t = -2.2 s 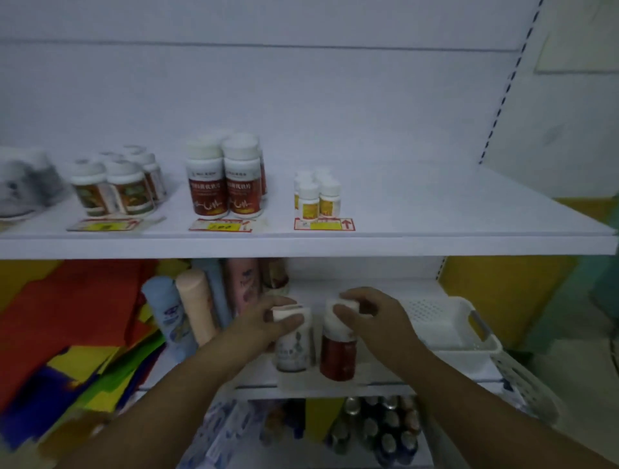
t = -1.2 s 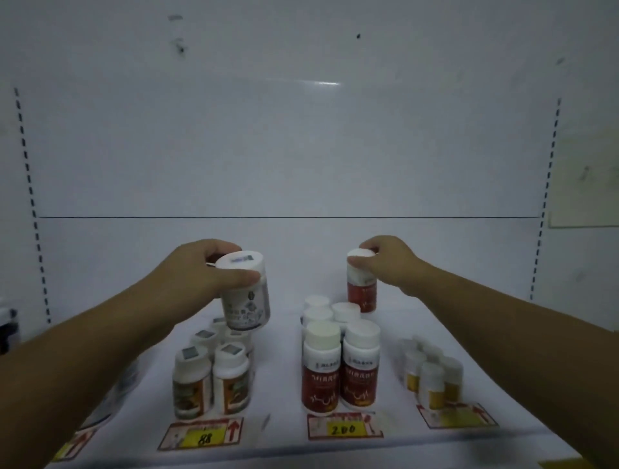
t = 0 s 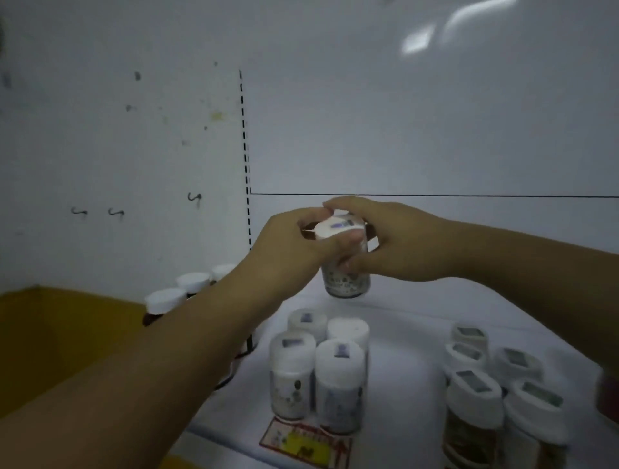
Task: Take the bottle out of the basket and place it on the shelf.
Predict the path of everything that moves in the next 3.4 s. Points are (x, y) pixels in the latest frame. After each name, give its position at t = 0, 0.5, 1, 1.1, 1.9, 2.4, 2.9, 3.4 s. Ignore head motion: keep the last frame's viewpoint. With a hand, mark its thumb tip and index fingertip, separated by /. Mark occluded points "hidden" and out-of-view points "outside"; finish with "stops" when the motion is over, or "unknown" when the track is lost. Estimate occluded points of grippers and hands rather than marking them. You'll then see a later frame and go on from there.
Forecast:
white supplement bottle with pale label: (343, 255) (332, 300) (331, 309) stops
left hand: (360, 224)/(355, 211) (298, 307)/(304, 299) (288, 309)/(296, 293) (291, 295)/(296, 262) (173, 311)/(163, 258) (191, 342)/(189, 281) (138, 341)/(183, 278) (172, 338)/(188, 281)
right hand: (336, 259)/(319, 204) (327, 313)/(322, 294) (317, 287)/(334, 270) (326, 287)/(340, 259) (174, 290)/(227, 261) (220, 296)/(217, 298) (212, 300)/(211, 299) (205, 301)/(207, 286)

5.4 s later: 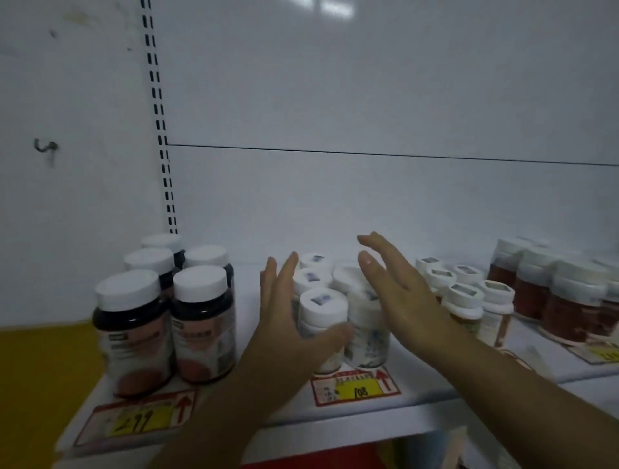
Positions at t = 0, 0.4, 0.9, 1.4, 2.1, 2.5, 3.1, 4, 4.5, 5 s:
left hand: (355, 320)/(299, 246) (343, 339)/(333, 276) (304, 279)/(292, 268) (305, 270)/(308, 269) (398, 271)/(389, 195) (491, 318)/(446, 255) (478, 316)/(442, 268) (478, 291)/(482, 275) (451, 282)/(417, 261) (436, 266)/(409, 265)
right hand: (365, 253)/(354, 228) (360, 279)/(347, 269) (357, 258)/(352, 242) (308, 255)/(305, 255) (477, 198)/(456, 198) (507, 269)/(470, 252) (498, 277)/(460, 266) (504, 295)/(499, 290) (508, 265)/(476, 258) (410, 257)/(413, 263)

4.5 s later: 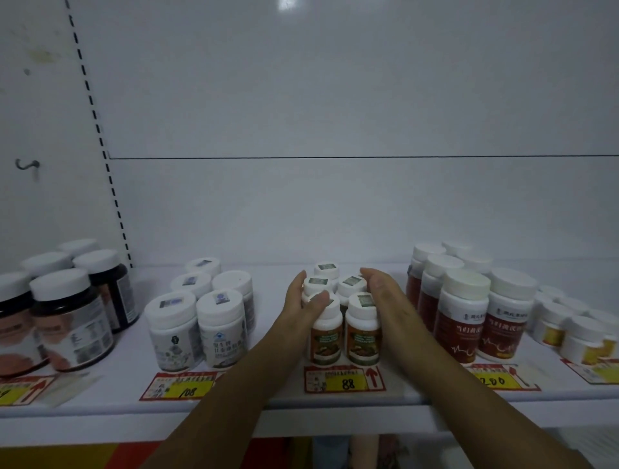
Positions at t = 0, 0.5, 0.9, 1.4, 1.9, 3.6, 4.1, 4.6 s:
left hand: (322, 290)/(308, 268) (316, 273)/(312, 271) (315, 275)/(301, 269) (341, 247)/(324, 196) (478, 332)/(440, 256) unknown
right hand: (372, 275)/(352, 266) (305, 263)/(318, 268) (299, 258)/(309, 264) (493, 201)/(482, 204) (493, 262)/(473, 247) (538, 216)/(517, 231) unknown

